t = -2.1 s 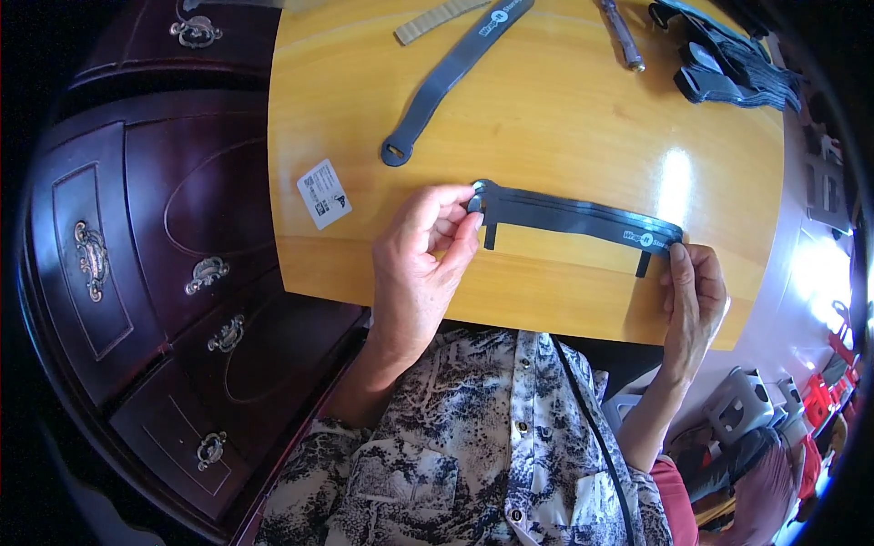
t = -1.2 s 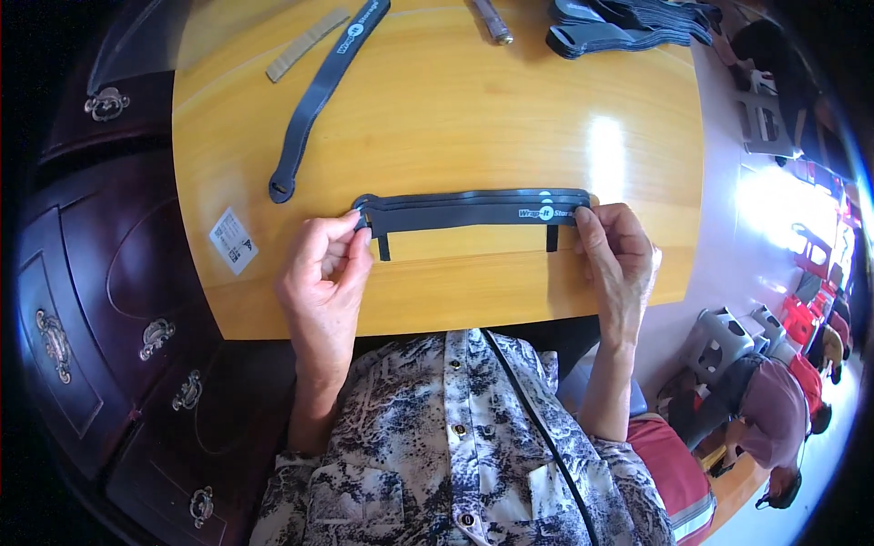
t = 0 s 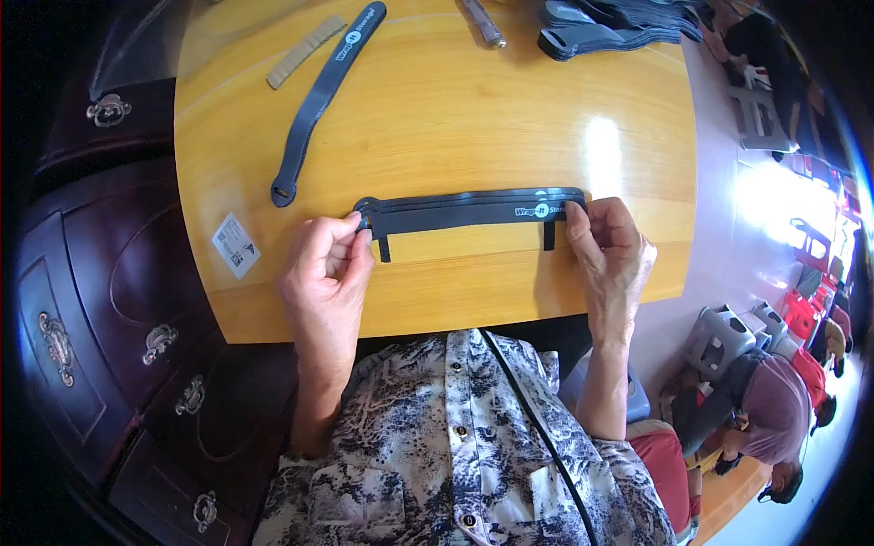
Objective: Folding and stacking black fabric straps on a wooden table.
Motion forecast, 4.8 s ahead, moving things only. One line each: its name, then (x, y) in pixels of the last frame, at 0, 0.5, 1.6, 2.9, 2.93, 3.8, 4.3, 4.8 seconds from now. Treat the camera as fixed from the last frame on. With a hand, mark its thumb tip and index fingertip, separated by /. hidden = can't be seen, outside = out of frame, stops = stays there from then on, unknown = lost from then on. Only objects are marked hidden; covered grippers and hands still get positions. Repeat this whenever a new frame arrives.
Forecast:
black fabric strap: (470, 214) (470, 212) (544, 189) stops
bundle of black fabric straps: (317, 101) (317, 101) (317, 101) (317, 101) (317, 101) (352, 122) (401, 113) (391, 116)
right hand: (571, 207)/(583, 225) (580, 198)/(596, 205) (540, 178)/(551, 189) (573, 147)/(574, 167) (573, 145)/(576, 166) (356, 217)/(356, 193) (418, 216)/(422, 193) (421, 221)/(422, 203)

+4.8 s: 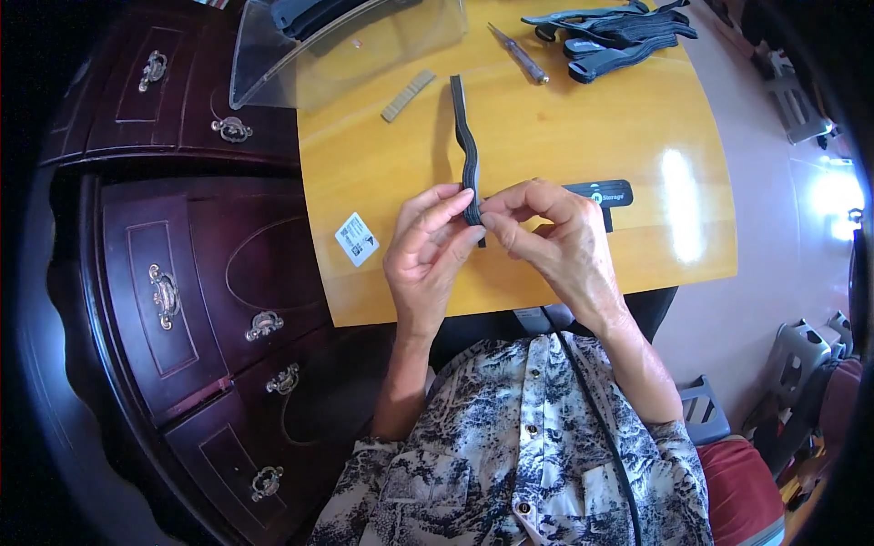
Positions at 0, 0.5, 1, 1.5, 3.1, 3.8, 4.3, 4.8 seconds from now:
bundle of black fabric straps: (467, 146) (473, 147) (458, 149) (455, 150) (455, 154) (482, 181) (430, 231) (441, 130)
left hand: (476, 230)/(465, 192) (477, 236)/(469, 198) (481, 237)/(473, 202) (481, 238)/(471, 207) (454, 225)/(442, 212) (471, 262)/(468, 233) (405, 328)/(401, 308) (430, 190)/(423, 175)
right hand: (496, 221)/(497, 211) (497, 223)/(493, 214) (490, 225)/(493, 219) (488, 229)/(499, 223) (466, 224)/(460, 198) (473, 132)/(471, 151) unknown

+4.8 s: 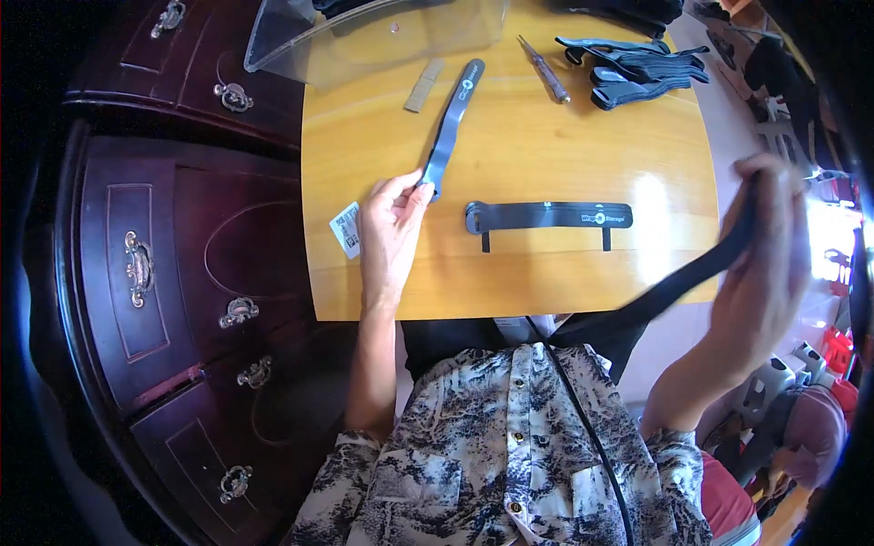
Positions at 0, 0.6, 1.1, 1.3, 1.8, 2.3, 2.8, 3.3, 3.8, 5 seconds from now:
bundle of black fabric straps: (447, 131) (416, 142) stops
black fabric strap: (690, 277) (550, 333) (510, 291) (519, 271) (534, 256) (535, 247) stops
left hand: (427, 190)/(421, 174) (525, 320)/(531, 283) (465, 288)/(467, 266) (453, 277)/(456, 259) (448, 267)/(451, 254) (444, 260)/(445, 247) (443, 254)/(443, 249) (442, 251)/(444, 247) (446, 252)/(446, 248) (447, 247)/(442, 255)
right hand: (763, 176)/(744, 150) (549, 305)/(541, 259) (541, 305)/(554, 298) (577, 281)/(587, 278) (612, 255)/(608, 260) (621, 244)/(614, 249) (627, 239)/(620, 248) (631, 240)/(624, 249) (631, 238)/(624, 249) (629, 243)/(631, 245)

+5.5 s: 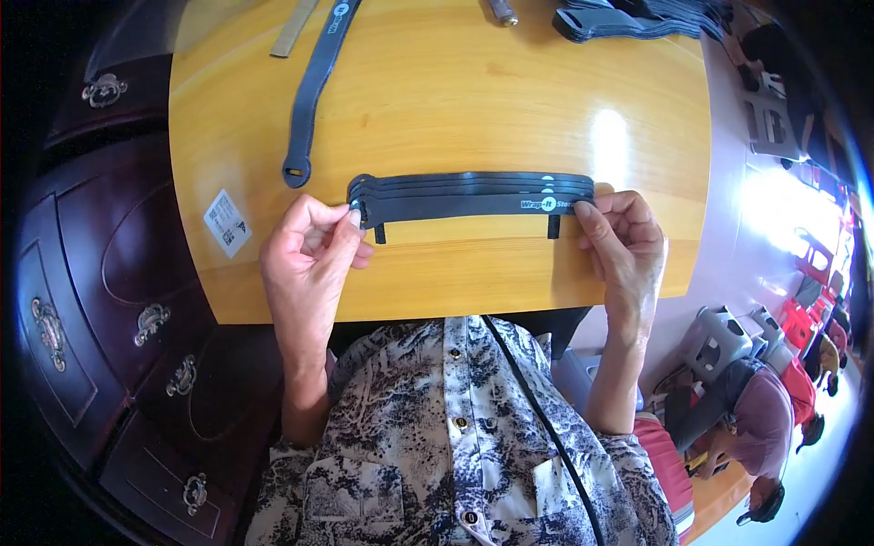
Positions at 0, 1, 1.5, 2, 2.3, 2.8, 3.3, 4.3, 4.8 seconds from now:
black fabric strap: (470, 205) (425, 204) (435, 204) (487, 204) (477, 202) (476, 202) (475, 207) (587, 229) (587, 229)
left hand: (357, 213)/(351, 223) (362, 212)/(351, 223) (357, 214)/(346, 221) (358, 211)/(361, 203) (359, 206)/(363, 201) (454, 205)/(460, 189) (453, 186)/(466, 174) (462, 245)/(439, 163) (416, 233)/(398, 166)
right hand: (583, 206)/(590, 211) (585, 198)/(593, 209) (578, 197)/(589, 207) (586, 194)/(594, 200) (589, 189)/(594, 195) (537, 202)/(544, 197) (496, 190)/(509, 186) (501, 233)/(530, 157) (538, 210)/(570, 148)

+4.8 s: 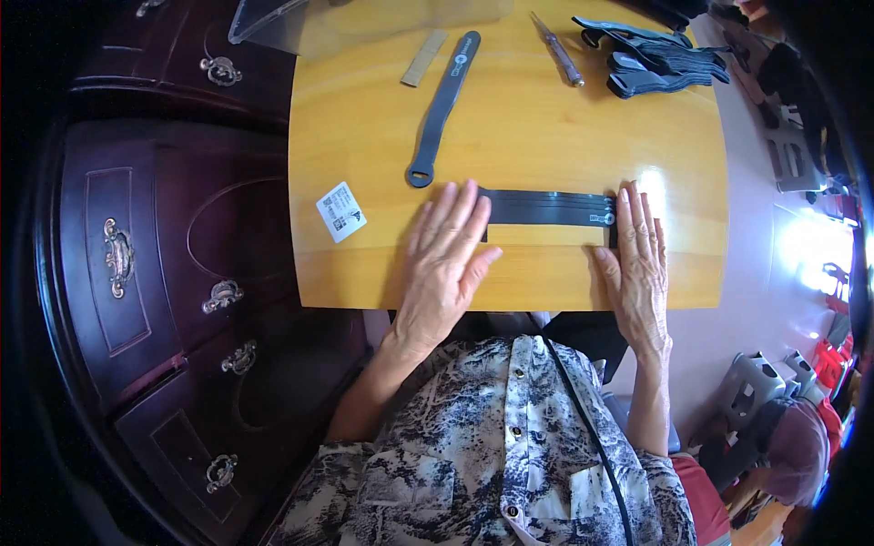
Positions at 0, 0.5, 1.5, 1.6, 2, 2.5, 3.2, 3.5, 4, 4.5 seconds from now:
bundle of black fabric straps: (440, 108) (438, 115) (470, 133) (462, 131) (489, 126) (483, 131) (474, 142) (472, 145) (480, 145) (480, 131)
left hand: (494, 256)/(486, 196) (424, 195)/(400, 167) (466, 215)/(462, 172) (464, 214)/(468, 176) (470, 219)/(481, 187) (476, 228)/(481, 193) (459, 235)/(451, 221) (454, 233)/(449, 231) (453, 233)/(444, 228) (455, 226)/(442, 223)
right hand: (597, 245)/(624, 191) (509, 234)/(502, 201) (487, 217)/(494, 200) (492, 217)/(495, 201) (493, 219)/(491, 205) (496, 227)/(498, 225) (477, 232)/(479, 229) (468, 233)/(477, 231) (470, 235)/(489, 231) (476, 220)/(494, 221)

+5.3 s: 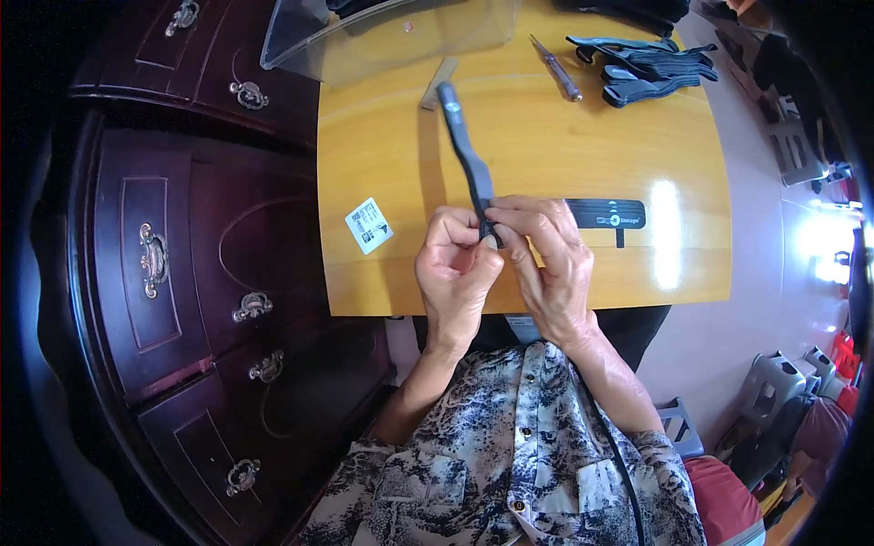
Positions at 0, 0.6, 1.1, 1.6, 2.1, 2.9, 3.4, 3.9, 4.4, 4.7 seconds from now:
bundle of black fabric straps: (471, 161) (504, 167) (511, 171) (524, 184) (470, 145) (441, 146) stops
black fabric strap: hidden (532, 183) (544, 192) (570, 75) (679, 157) (525, 265) (535, 275) (552, 267) (550, 250) (550, 250)
left hand: (497, 237)/(477, 241) (483, 238)/(473, 243) (490, 250)/(479, 250) (483, 279)/(460, 285) (435, 201)/(426, 206) (513, 268)/(508, 235) (473, 268)/(474, 260) (473, 275)/(478, 261) (463, 257)/(459, 250) (462, 257)/(460, 246)
right hand: (502, 234)/(497, 212) (560, 153)/(538, 165) (511, 208)/(499, 168) (619, 85)/(617, 74) (754, 100)/(719, 71) (550, 276)/(540, 246) (578, 289)/(583, 286) (628, 263)/(622, 263) (641, 253)/(630, 253) (642, 252)/(640, 263)

